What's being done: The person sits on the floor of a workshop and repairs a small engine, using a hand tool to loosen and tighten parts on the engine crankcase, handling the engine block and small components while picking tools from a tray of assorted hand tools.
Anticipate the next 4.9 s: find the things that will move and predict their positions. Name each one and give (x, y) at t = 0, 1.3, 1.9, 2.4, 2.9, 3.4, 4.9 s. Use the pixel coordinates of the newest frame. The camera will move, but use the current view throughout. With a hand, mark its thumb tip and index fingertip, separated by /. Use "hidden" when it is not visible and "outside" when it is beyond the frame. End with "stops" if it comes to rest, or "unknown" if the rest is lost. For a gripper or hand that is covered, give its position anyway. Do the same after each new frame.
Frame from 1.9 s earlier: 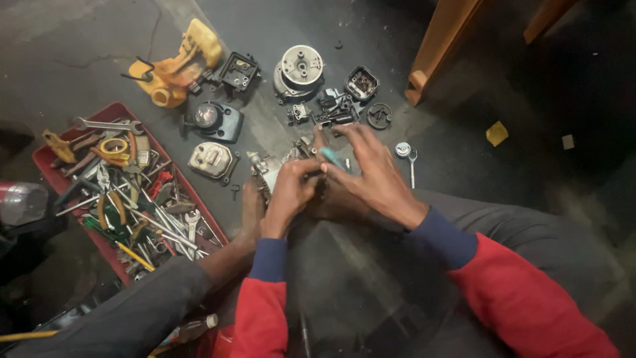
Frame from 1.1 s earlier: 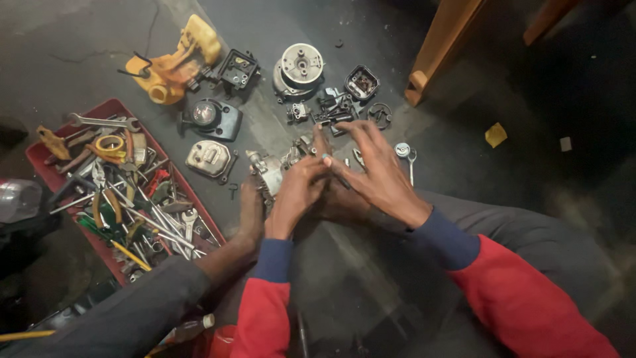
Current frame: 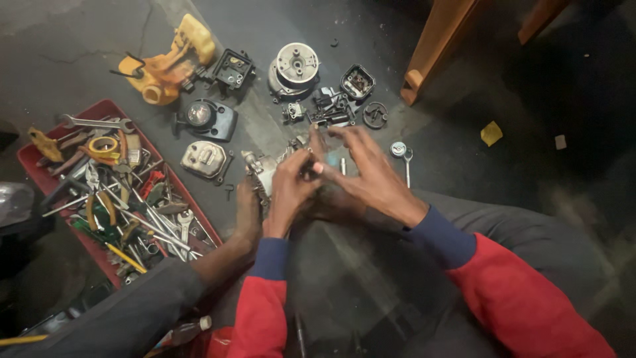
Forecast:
blue T-handle wrench: (327, 163) (334, 142) (324, 140) (320, 142) (323, 134) (325, 135) (354, 133)
small metal engine block: (280, 170) (295, 169) (292, 170) (295, 170) (299, 171) (299, 170) (303, 168)
left hand: (319, 174)/(310, 164) (310, 179)/(295, 153) (283, 156)/(247, 149) (288, 154)/(251, 152) (296, 164)/(260, 154) (300, 161)/(260, 153) (309, 145)/(266, 136)
right hand: (319, 168)/(330, 128) (334, 147)/(336, 133) (323, 152)/(327, 133) (321, 151)/(320, 125) (329, 156)/(321, 145) (338, 152)/(331, 144) (342, 146)/(359, 104)

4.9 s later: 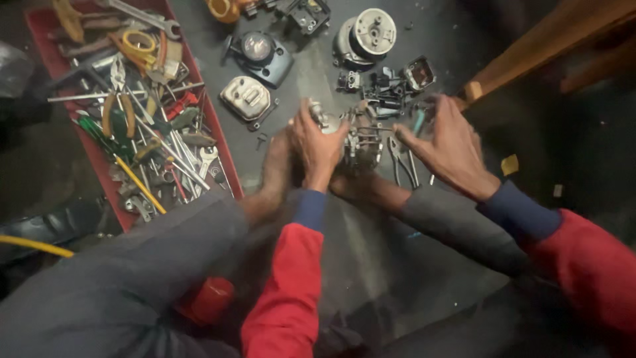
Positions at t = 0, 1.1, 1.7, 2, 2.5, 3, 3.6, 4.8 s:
blue T-handle wrench: (412, 124) (369, 113) (378, 122) (373, 112) (382, 117) (379, 116) (377, 113) (376, 125)
left hand: (347, 120)/(305, 96) (357, 121)/(360, 110) (359, 130)/(361, 117) (350, 128)/(366, 118) (344, 132)/(360, 119) (358, 131)/(370, 118) (358, 131)/(368, 117) (358, 128)/(366, 109)
right hand: (397, 133)/(426, 97) (379, 127)/(387, 102) (384, 133)/(389, 111) (406, 124)/(399, 110) (398, 135)/(389, 116) (384, 139)/(379, 125) (399, 129)/(387, 122) (388, 135)/(389, 115)

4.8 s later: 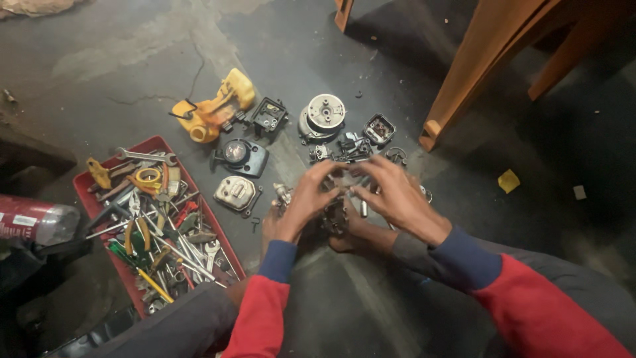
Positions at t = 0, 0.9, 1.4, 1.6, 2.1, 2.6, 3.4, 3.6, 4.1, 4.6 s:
blue T-handle wrench: (350, 183) (354, 177) (351, 174) (352, 181) (352, 184) (360, 189) (347, 201) (347, 200) (330, 203) (342, 204)
left hand: (339, 189)/(341, 171) (342, 194)/(344, 176) (333, 191)/(339, 178) (341, 196)/(341, 175) (335, 190)/(331, 168) (291, 182)/(281, 173) (289, 184)/(282, 179) (290, 184)/(283, 177) (295, 183)/(278, 180) (307, 183)/(286, 180)
right hand: (358, 190)/(355, 172) (369, 172)/(371, 152) (374, 168)/(378, 146) (374, 168)/(378, 146) (349, 197)/(346, 165) (362, 197)/(361, 180) (345, 210)/(349, 200) (347, 208)/(349, 194) (330, 214)/(336, 206) (349, 219)/(351, 214)

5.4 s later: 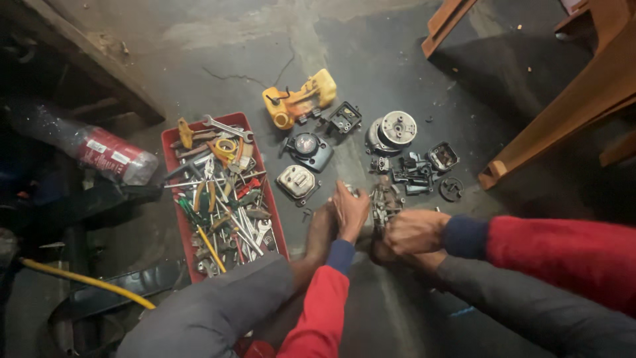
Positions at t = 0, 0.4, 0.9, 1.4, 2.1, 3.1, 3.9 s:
blue T-handle wrench: (390, 229) (407, 224) (389, 210) (381, 206) (393, 207) (384, 216) (382, 210)
left hand: (360, 187)/(346, 184) (356, 177)/(336, 170) (374, 219)/(382, 210) (374, 213)/(376, 206) (371, 214)/(380, 202) (360, 216)/(366, 207) (363, 216)/(369, 205)
right hand: (401, 243)/(396, 238) (390, 234)/(401, 194) (397, 228)/(395, 202) (395, 217)/(404, 199) (405, 211)/(406, 194) (399, 215)/(397, 205) (411, 210)/(413, 192)

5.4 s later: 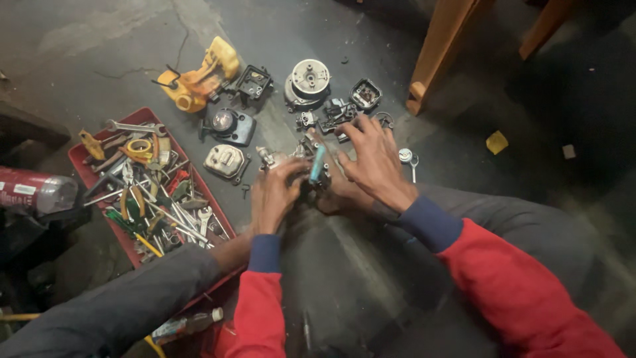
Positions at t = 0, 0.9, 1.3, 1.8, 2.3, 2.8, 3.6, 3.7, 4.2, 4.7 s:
blue T-handle wrench: (316, 165) (312, 160) (313, 172) (316, 160) (319, 142) (308, 143) (317, 152) (316, 159) (322, 148) (304, 151)
left hand: (303, 181)/(305, 164) (307, 174)/(304, 165) (308, 176)/(303, 168) (308, 186)/(298, 166) (311, 185)/(278, 153) (312, 187)/(271, 151) (322, 187)/(283, 151) (322, 188)/(283, 150) (312, 164)/(312, 139) (298, 159)/(300, 150)
right hand: (340, 155)/(339, 136) (341, 159)/(341, 138) (330, 151)/(335, 131) (320, 168)/(312, 151) (317, 147)/(312, 131) (308, 152)/(311, 138) (328, 173)/(326, 165) (332, 168)/(329, 161) (324, 160)/(320, 143) (311, 160)/(315, 135)

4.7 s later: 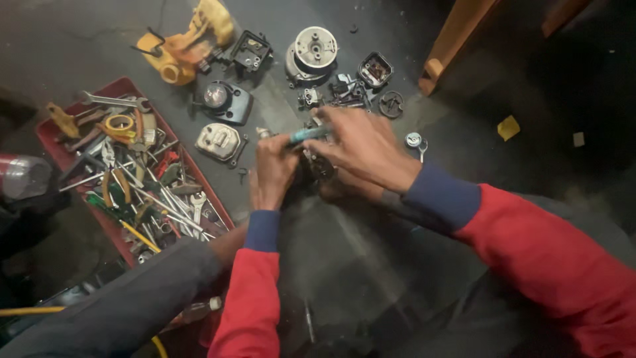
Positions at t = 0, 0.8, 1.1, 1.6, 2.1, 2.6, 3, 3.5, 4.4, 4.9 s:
blue T-handle wrench: (308, 135) (310, 139) (306, 122) (301, 131) (305, 129) (304, 133) (300, 139) (302, 140) (312, 123) (318, 125)
left hand: (300, 143)/(303, 133) (292, 152)/(300, 135) (303, 142)/(299, 132) (292, 147)/(301, 133) (297, 140)/(293, 134) (298, 145)/(302, 132) (293, 150)/(299, 135) (296, 145)/(298, 133) (303, 146)/(310, 131) (310, 149)/(317, 129)
right hand: (317, 146)/(322, 118) (320, 132)/(312, 121) (317, 137)/(304, 125) (314, 128)/(308, 116) (311, 140)/(318, 116) (314, 130)/(324, 114) (325, 151)/(298, 134) (321, 134)/(309, 122) (318, 128)/(311, 111) (323, 134)/(313, 123)

